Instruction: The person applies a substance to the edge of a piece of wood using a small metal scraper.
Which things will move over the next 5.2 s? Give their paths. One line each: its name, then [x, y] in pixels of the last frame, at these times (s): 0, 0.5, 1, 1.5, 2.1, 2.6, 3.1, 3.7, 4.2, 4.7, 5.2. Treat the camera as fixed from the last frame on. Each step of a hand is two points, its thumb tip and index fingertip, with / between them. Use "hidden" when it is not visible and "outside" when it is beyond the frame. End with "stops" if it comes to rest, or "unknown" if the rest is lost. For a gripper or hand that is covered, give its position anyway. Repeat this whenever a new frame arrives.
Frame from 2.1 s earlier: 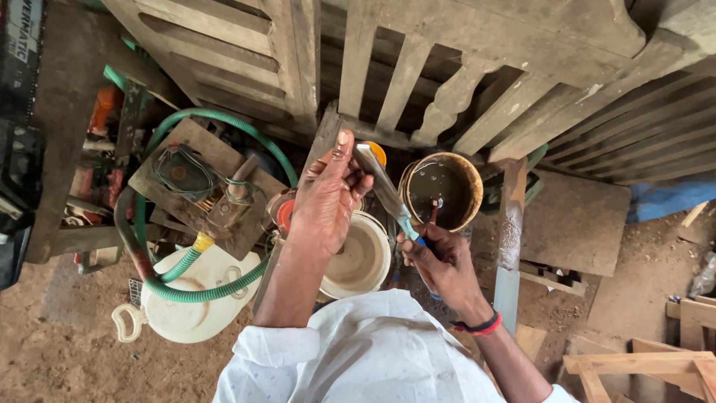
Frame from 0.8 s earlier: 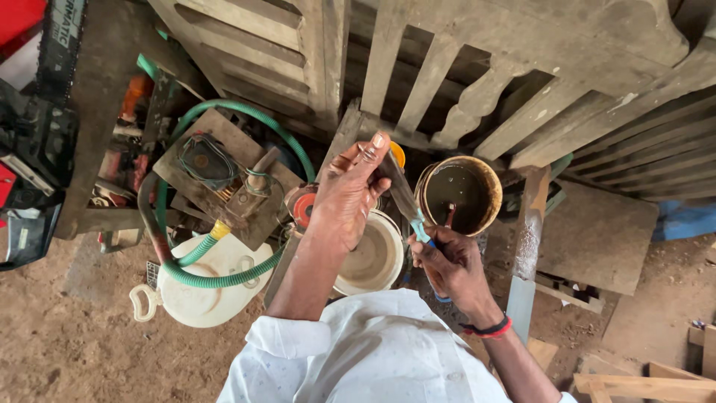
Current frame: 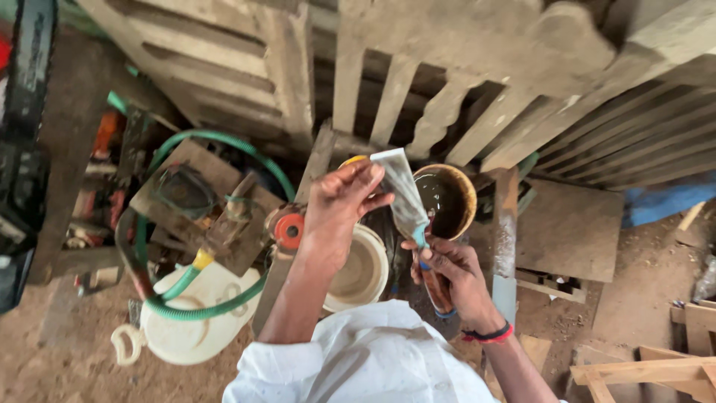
wide chisel with wooden handle and blue collar: [420, 235] [448, 246] [457, 245] [494, 283] [493, 292] [481, 272] [426, 187] [421, 198] [449, 214] [445, 217] [481, 231]
left hand: [373, 167]/[382, 166] [425, 191]/[430, 169] [446, 191]/[444, 162] [509, 232]/[509, 195] [525, 236]/[517, 202] [509, 226]/[505, 199] [409, 154]/[412, 151] [405, 153]/[407, 159] [448, 168]/[449, 171] [438, 166]/[437, 172] [446, 182]/[446, 186]
right hand: [426, 251]/[410, 247] [449, 258]/[428, 248] [454, 258]/[432, 248] [495, 292]/[452, 287] [497, 295]/[445, 287] [484, 279]/[445, 268] [481, 215]/[465, 214] [464, 173]/[454, 170] [475, 213]/[470, 217] [507, 237]/[499, 227] [516, 273]/[516, 246]

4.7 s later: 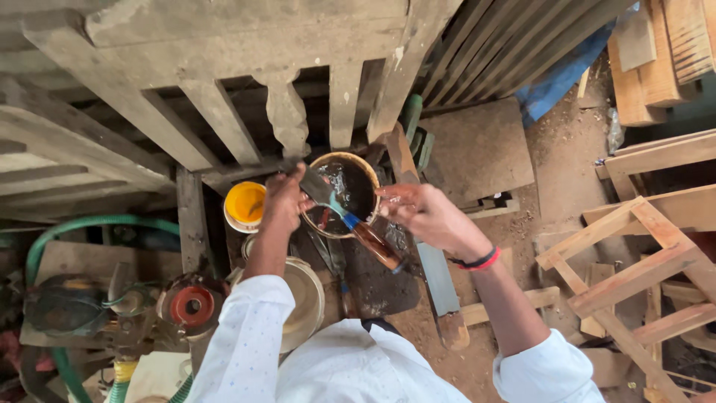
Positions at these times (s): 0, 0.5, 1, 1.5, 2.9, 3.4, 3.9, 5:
wide chisel with wooden handle and blue collar: [339, 209] [369, 216] [403, 228] [446, 261] [492, 279] [479, 277] [474, 275] [521, 294]
blue-grey sharpening stone: [439, 278] [439, 278] [439, 278] [439, 278] [367, 208] hidden hidden hidden
left hand: [301, 163]/[305, 168] [318, 175]/[322, 177] [333, 181]/[333, 179] [372, 198]/[369, 187] [384, 197]/[364, 199] [358, 197]/[349, 183] [368, 190]/[351, 180] [463, 283]/[423, 250]
right hand: [387, 218]/[377, 209] [409, 258]/[398, 224] [447, 280]/[442, 241] [472, 319]/[476, 283] [495, 322]/[490, 308] [480, 315]/[479, 303] [477, 316]/[475, 302] [517, 336]/[514, 328]

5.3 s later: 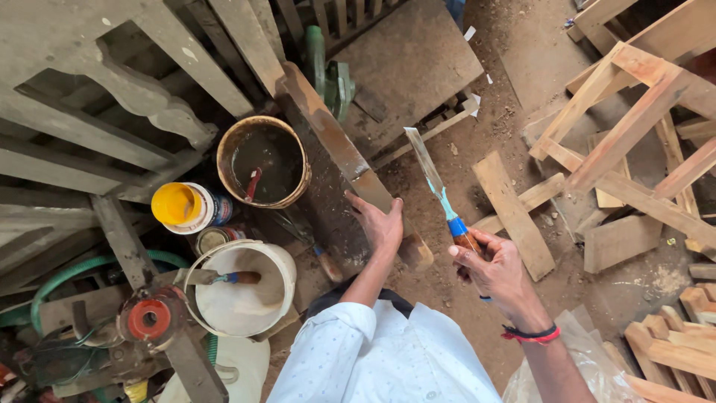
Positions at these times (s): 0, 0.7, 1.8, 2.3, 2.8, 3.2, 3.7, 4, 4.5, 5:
wide chisel with wooden handle and blue collar: [446, 206] [456, 224] [412, 248] [409, 250] [409, 251] [404, 246] [408, 249] [411, 246] [418, 239] [416, 235]
left hand: [400, 198]/[343, 191] [398, 202]/[358, 176] [401, 249]/[386, 209] [302, 191]/[304, 188] [86, 201]/[74, 192] [389, 248]/[373, 200] [404, 254]/[385, 212] [398, 241]/[382, 203] [406, 239]/[391, 200] [405, 235]/[389, 200]
right hand: [452, 251]/[452, 246] [472, 260]/[467, 265] [451, 276]/[430, 256] [451, 277]/[431, 260] [451, 278]/[432, 261] [443, 275]/[425, 258] [450, 283]/[433, 266] [451, 268]/[432, 254] [456, 263]/[439, 253] [454, 256]/[439, 252]

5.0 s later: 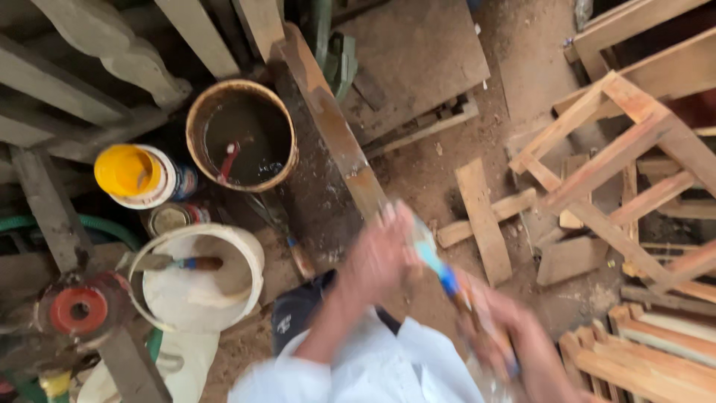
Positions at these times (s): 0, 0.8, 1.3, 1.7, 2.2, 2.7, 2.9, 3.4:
wide chisel with wooden handle and blue collar: [432, 260] [434, 246] [431, 234] [423, 219] [435, 226] [435, 231] [439, 251] [439, 240]
left hand: [417, 255]/[404, 214] [419, 245]/[413, 216] [421, 233]/[405, 189] [412, 218]/[399, 176] [423, 225]/[409, 185] [423, 227]/[408, 188] [424, 251]/[407, 212] [429, 239]/[414, 198]
right hand: [476, 294]/[454, 282] [489, 282]/[462, 268] [482, 271]/[453, 248] [473, 255]/[446, 236] [489, 259]/[459, 240] [494, 266]/[463, 249] [491, 289]/[463, 277] [490, 279]/[461, 258]

